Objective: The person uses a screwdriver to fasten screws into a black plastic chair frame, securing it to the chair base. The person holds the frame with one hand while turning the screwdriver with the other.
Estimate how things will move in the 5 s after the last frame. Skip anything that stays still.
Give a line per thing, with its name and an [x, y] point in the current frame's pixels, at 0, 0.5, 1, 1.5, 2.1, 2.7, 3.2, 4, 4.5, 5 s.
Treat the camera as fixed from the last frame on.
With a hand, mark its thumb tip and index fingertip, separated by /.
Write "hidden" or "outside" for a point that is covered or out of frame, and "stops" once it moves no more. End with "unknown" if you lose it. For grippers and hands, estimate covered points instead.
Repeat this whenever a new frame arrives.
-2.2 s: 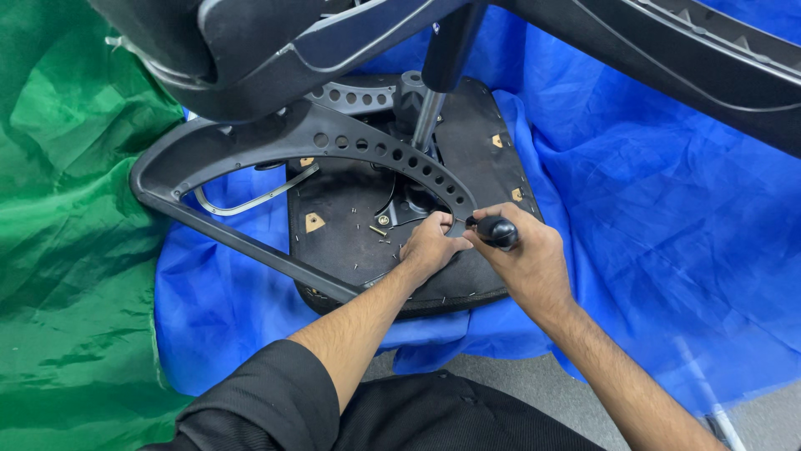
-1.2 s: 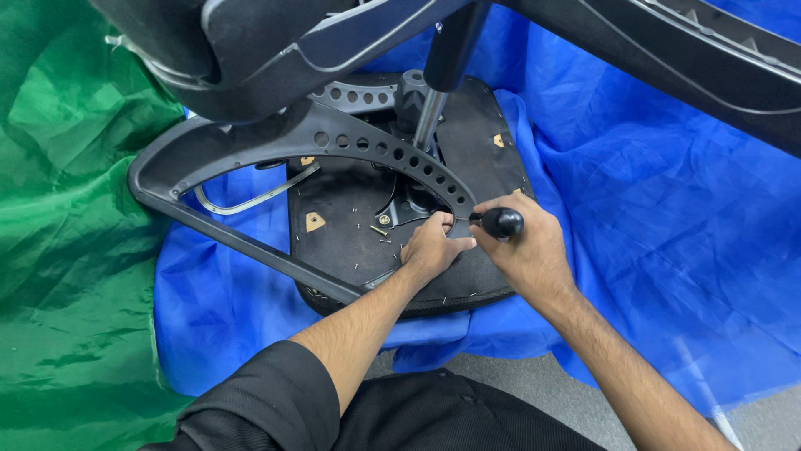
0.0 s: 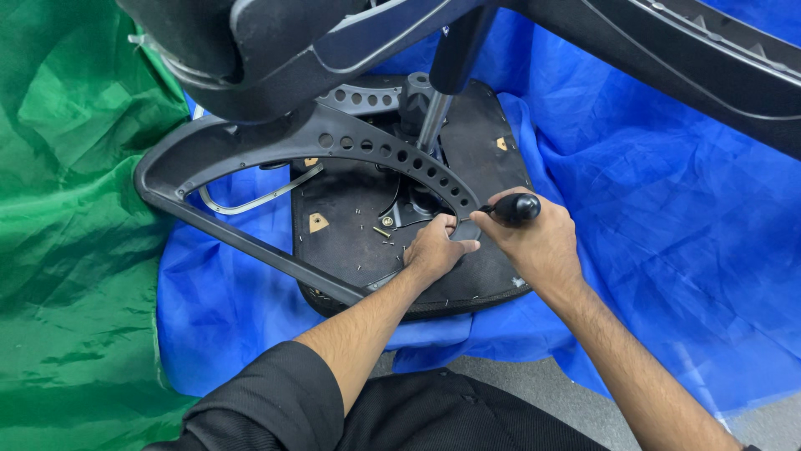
black-handled screwdriver: [511, 209] [510, 211] [506, 212] [513, 218] [519, 222] [518, 218] [520, 224] [520, 222] [490, 219] [496, 226]
black plastic armrest frame with holes: [335, 130] [338, 132] [335, 131] [337, 133] [336, 133] [334, 128] [334, 127] [335, 129] [332, 149] [341, 138]
right hand: [477, 220]/[495, 211] [476, 225]/[482, 208] [477, 227]/[482, 207] [479, 226]/[496, 213] [479, 231]/[488, 211] [485, 231]/[488, 210] [489, 233]/[487, 213] [482, 230]/[490, 212] [470, 229]/[473, 211] [468, 231]/[486, 213]

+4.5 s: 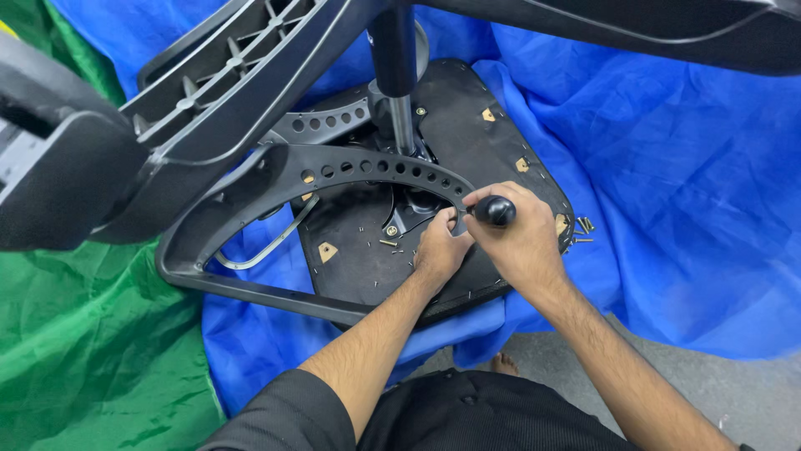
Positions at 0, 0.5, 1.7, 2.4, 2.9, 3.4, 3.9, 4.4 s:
black-handled screwdriver: [491, 210] [498, 217] [510, 187] [517, 186] [516, 194] [516, 208] [532, 207] [531, 207]
black plastic armrest frame with holes: [333, 158] [340, 146] [332, 135] [331, 133] [333, 142] stops
left hand: [480, 229]/[457, 211] [481, 236]/[458, 214] [491, 237]/[469, 211] [495, 234]/[472, 209] [493, 240]/[471, 217] stops
right hand: [470, 222]/[472, 205] [469, 225]/[487, 204] [487, 209]/[491, 185] [493, 205]/[490, 186] [491, 213]/[496, 191] [479, 216]/[489, 202] [497, 222]/[504, 205] [496, 223]/[513, 212]

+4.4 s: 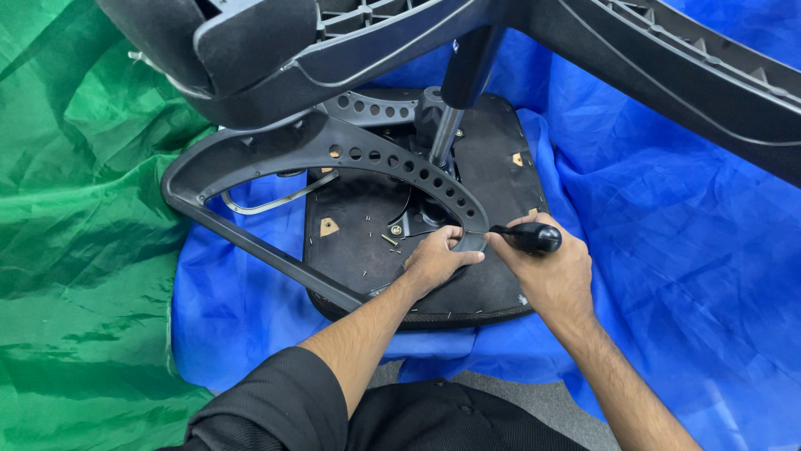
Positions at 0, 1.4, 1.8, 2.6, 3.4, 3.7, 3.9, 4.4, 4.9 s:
right hand: [493, 245]/[510, 237] [495, 244]/[512, 225] [491, 247]/[497, 227] [497, 246]/[498, 228] [501, 244]/[501, 222] [495, 242]/[509, 232] [492, 244]/[494, 224] stops

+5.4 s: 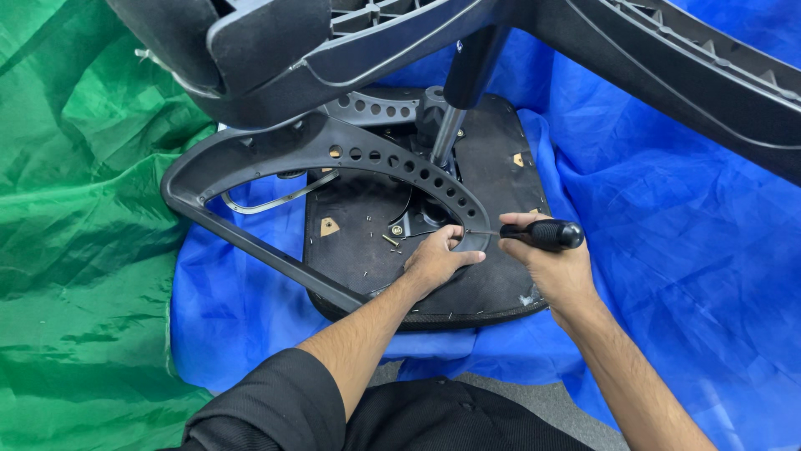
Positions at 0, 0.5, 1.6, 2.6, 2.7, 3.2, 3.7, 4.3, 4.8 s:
black-handled screwdriver: [541, 233] [540, 232] [537, 235] [551, 230] [551, 228] [558, 229] [558, 250] [555, 248] [575, 237]
left hand: [483, 258]/[466, 234] [481, 258]/[465, 234] [482, 257]/[466, 233] [480, 260]/[457, 223] [481, 261]/[460, 226] [481, 258]/[462, 242] [475, 254]/[459, 238] [464, 253]/[458, 247] [465, 251]/[460, 250]
right hand: [498, 244]/[500, 223] [498, 244]/[501, 222] [493, 243]/[502, 222] [508, 236]/[509, 221] [507, 235]/[507, 224] [522, 228]/[517, 225] [535, 235]/[533, 238] [534, 235]/[533, 238] [568, 215]/[561, 226]

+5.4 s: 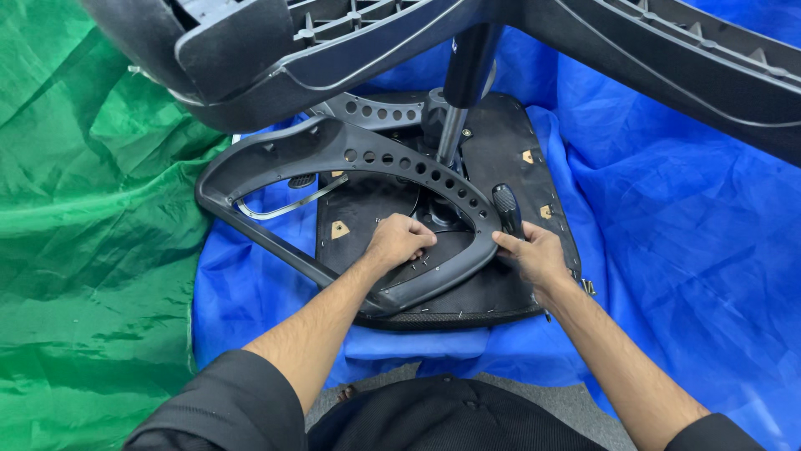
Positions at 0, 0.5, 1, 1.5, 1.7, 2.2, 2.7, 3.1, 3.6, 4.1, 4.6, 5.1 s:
black-handled screwdriver: [508, 215] [507, 217] [519, 205] [494, 245] [493, 265] [492, 266] [479, 261] [478, 263] [486, 265] [468, 263] [471, 253] [474, 255]
left hand: [434, 240]/[432, 241] [434, 272]/[431, 261] [443, 281]/[438, 270] [442, 287]/[439, 271] [442, 287]/[438, 271] [441, 285]/[439, 270] stops
right hand: [495, 235]/[495, 234] [493, 236]/[494, 235] [505, 217]/[509, 228] [470, 261]/[474, 241] [471, 278]/[473, 255] [467, 280]/[470, 257] [449, 276]/[465, 262] [446, 276]/[466, 265] [454, 276]/[471, 262] [441, 276]/[456, 259] [449, 269]/[453, 249] [446, 269]/[460, 254]

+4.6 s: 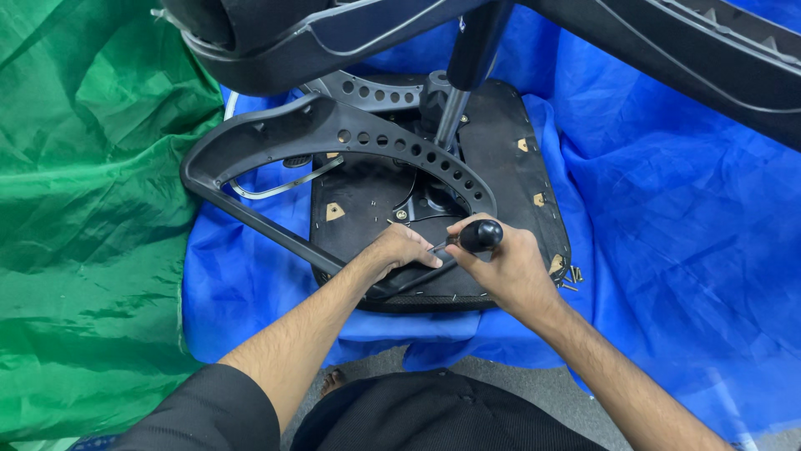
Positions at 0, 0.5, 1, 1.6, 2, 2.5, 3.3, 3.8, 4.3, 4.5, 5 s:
black-handled screwdriver: [474, 237] [478, 239] [482, 236] [484, 240] [484, 230] [487, 229] [492, 226] [487, 239] [485, 240] [488, 233] [490, 230]
right hand: [451, 253]/[455, 232] [449, 253]/[463, 238] [452, 256]/[462, 239] [456, 254]/[456, 239] [456, 247]/[470, 235] [455, 248]/[475, 235] [458, 246]/[474, 232] [456, 255]/[467, 233] [457, 260]/[449, 240] [455, 251]/[471, 230] [459, 252]/[464, 236]

